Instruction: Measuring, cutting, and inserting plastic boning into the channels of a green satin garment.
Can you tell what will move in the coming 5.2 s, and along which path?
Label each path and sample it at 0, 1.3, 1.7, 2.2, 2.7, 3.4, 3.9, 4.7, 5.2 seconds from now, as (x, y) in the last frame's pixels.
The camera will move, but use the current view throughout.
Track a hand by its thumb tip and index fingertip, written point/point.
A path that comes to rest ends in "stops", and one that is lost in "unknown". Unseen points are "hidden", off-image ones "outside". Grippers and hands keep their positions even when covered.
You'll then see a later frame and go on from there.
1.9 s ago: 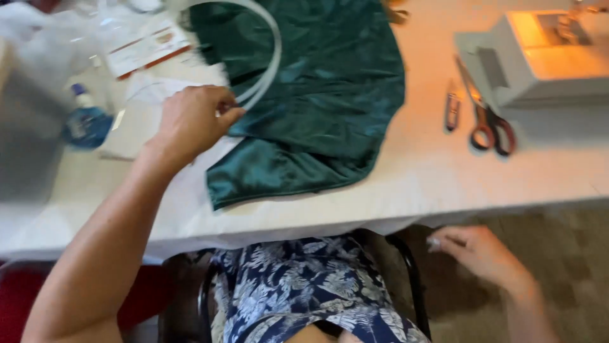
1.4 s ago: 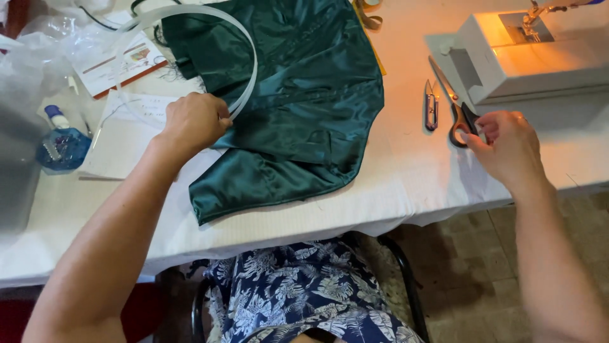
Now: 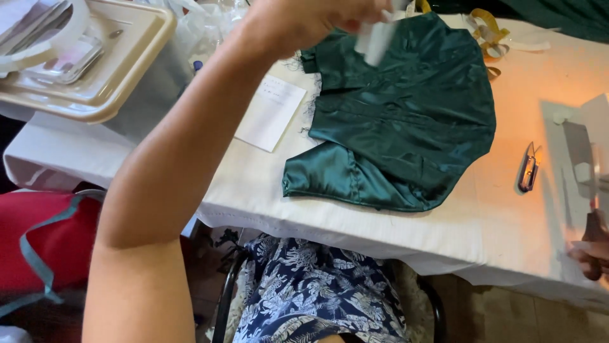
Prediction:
translucent white plastic boning strip: (378, 38) (379, 69) (321, 42) (357, 75) (359, 75) (363, 76) (365, 75) (367, 74) (357, 77)
red and black handled scissors: (596, 219) (514, 183) stops
left hand: (375, 4)/(381, 0) (377, 56)/(376, 45) (327, 62)/(328, 66) (343, 100)/(305, 104) (347, 101)/(345, 103) (351, 97)/(350, 96) (352, 94)/(347, 100) (349, 91)/(337, 96) (321, 83)/(310, 87)
right hand: (567, 238)/(581, 237) (390, 163)/(382, 147) (341, 88)/(346, 86) (358, 89)/(359, 96) (365, 91)/(369, 93) (366, 102)/(370, 102) (379, 99)/(381, 97) (366, 107)/(373, 103) (370, 94)/(376, 89)

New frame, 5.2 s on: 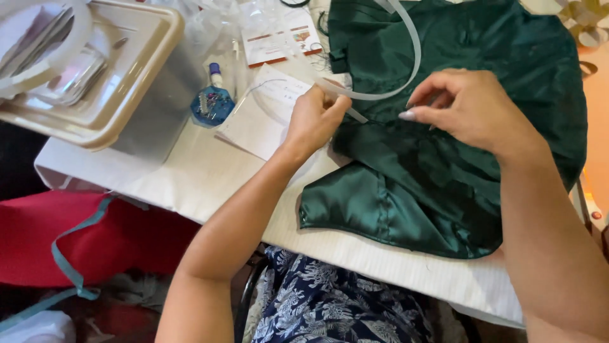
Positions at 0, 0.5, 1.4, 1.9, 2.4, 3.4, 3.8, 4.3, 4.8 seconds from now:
translucent white plastic boning strip: (388, 94) (359, 106) (518, 106) (399, 135) outside (430, 227) (412, 231) (339, 267) outside
left hand: (343, 101)/(330, 106) (349, 107)/(350, 76) (184, 196)/(211, 208) (175, 223)/(189, 229) (209, 174)/(215, 154) (387, 110)/(366, 100) (363, 93)/(370, 90) (205, 152)/(217, 144) outside/(31, 300)
right hand: (405, 117)/(413, 109) (375, 122)/(373, 103) (580, 105)/(577, 96) unknown

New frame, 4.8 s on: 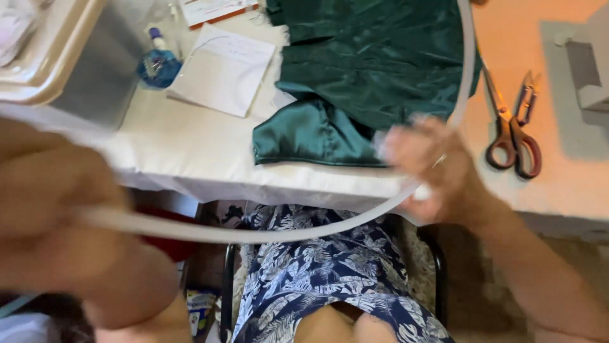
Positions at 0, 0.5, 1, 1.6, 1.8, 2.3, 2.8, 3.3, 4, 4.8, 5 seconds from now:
translucent white plastic boning strip: (319, 232) (363, 65) (322, 35) (408, 88) (388, 115) (427, 106) (434, 50) (377, 185) (396, 179) (417, 156) (415, 176)
green satin garment: (371, 62) (371, 62) (377, 66) (376, 100) (383, 111) (393, 104) (395, 67) (406, 70) (397, 111) stops
left hand: (4, 243)/(13, 182) (362, 151)/(377, 143) (281, 140)/(283, 114) (371, 282)/(378, 265) (387, 306)/(387, 294) (334, 145)/(314, 91) unknown
right hand: (393, 182)/(387, 154) (356, 213)/(348, 197) (579, 72)/(564, 64) (429, 134)/(411, 127) (430, 175)/(412, 171) (421, 165)/(453, 151) (428, 84)/(456, 64) (377, 222)/(407, 187) (432, 215)/(434, 199) (474, 196)/(471, 202) (473, 203)/(474, 208)

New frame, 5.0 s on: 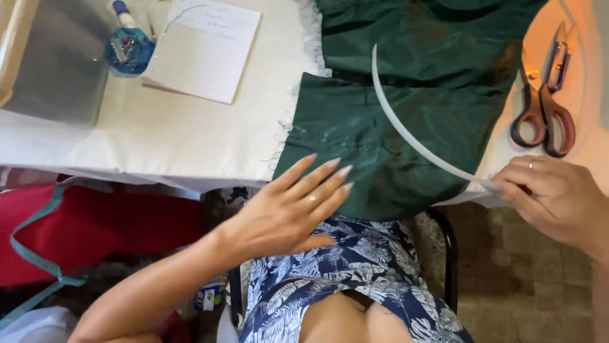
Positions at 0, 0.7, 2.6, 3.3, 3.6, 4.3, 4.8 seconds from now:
translucent white plastic boning strip: (428, 154) (441, 101) outside (514, 23) (493, 30) (487, 87) (437, 117)
green satin garment: (409, 86) (416, 102) (417, 41) (407, 37) (401, 34) stops
left hand: (330, 235)/(348, 189) (290, 173)/(300, 180) outside unknown
right hand: (495, 184)/(496, 189) (501, 164)/(495, 158) outside/(601, 14) (562, 78)/(552, 76) (559, 76)/(548, 75) (520, 91)/(529, 120) (483, 116)/(503, 146)

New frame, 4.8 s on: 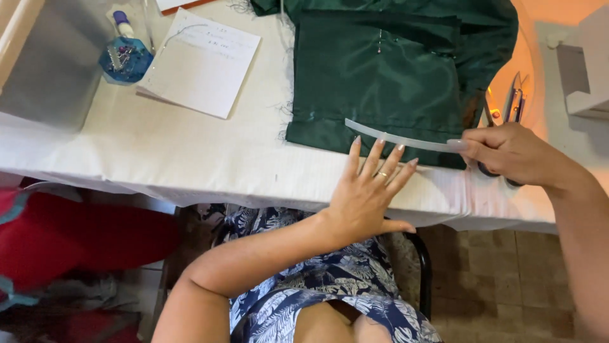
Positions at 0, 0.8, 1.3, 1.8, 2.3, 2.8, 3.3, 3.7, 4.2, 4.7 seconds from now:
translucent white plastic boning strip: (419, 144) (422, 130) (421, 128) (425, 129) (434, 133) (436, 133) (433, 132) (434, 132) (467, 139) (494, 130)
left hand: (416, 234)/(417, 160) (430, 226)/(424, 152) (431, 233)/(432, 159) (437, 212)/(410, 127) (436, 209)/(417, 129) (435, 209)/(418, 131) (434, 208)/(418, 131) (432, 206)/(419, 131) (456, 136)/(440, 149) (458, 124)/(444, 143)
right hand: (458, 145)/(474, 172) (473, 133)/(485, 156) (466, 131)/(484, 154) (462, 131)/(478, 155) (477, 140)/(483, 161) (471, 134)/(470, 156) (473, 137)/(463, 145) (477, 137)/(469, 149) (484, 142)/(474, 150) (550, 117)/(558, 113)

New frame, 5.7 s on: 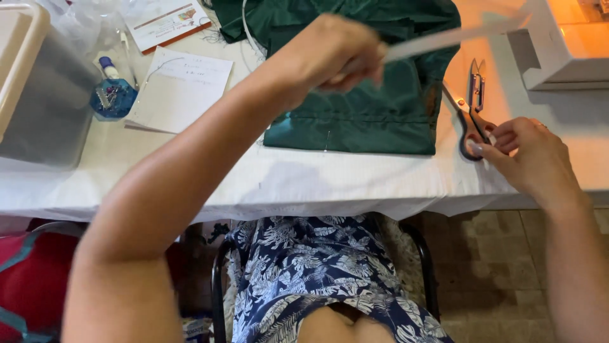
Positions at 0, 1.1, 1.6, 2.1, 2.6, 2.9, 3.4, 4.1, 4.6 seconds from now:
translucent white plastic boning strip: (442, 40) (375, 157) (354, 171) (359, 169) (361, 165) (361, 162) (373, 171) (368, 164) (366, 164)
red and black handled scissors: (470, 120) (402, 261) (345, 248) (324, 233) (323, 233) (327, 233) (322, 235) (321, 232) (317, 231)
left hand: (374, 57)/(374, 80) (292, 213)/(295, 231) (289, 214)/(293, 231) (287, 217)/(295, 227) (288, 217)/(295, 227) (286, 215)/(295, 227) (294, 223)/(301, 234) (289, 216)/(296, 228) (285, 214)/(295, 227)
right hand: (474, 146)/(498, 143) (398, 300)/(406, 283) (355, 289)/(348, 268) (327, 276)/(325, 251) (316, 267)/(321, 254) (323, 264)/(329, 255) (313, 266)/(319, 250) (314, 259)/(321, 254) (312, 260)/(320, 252)

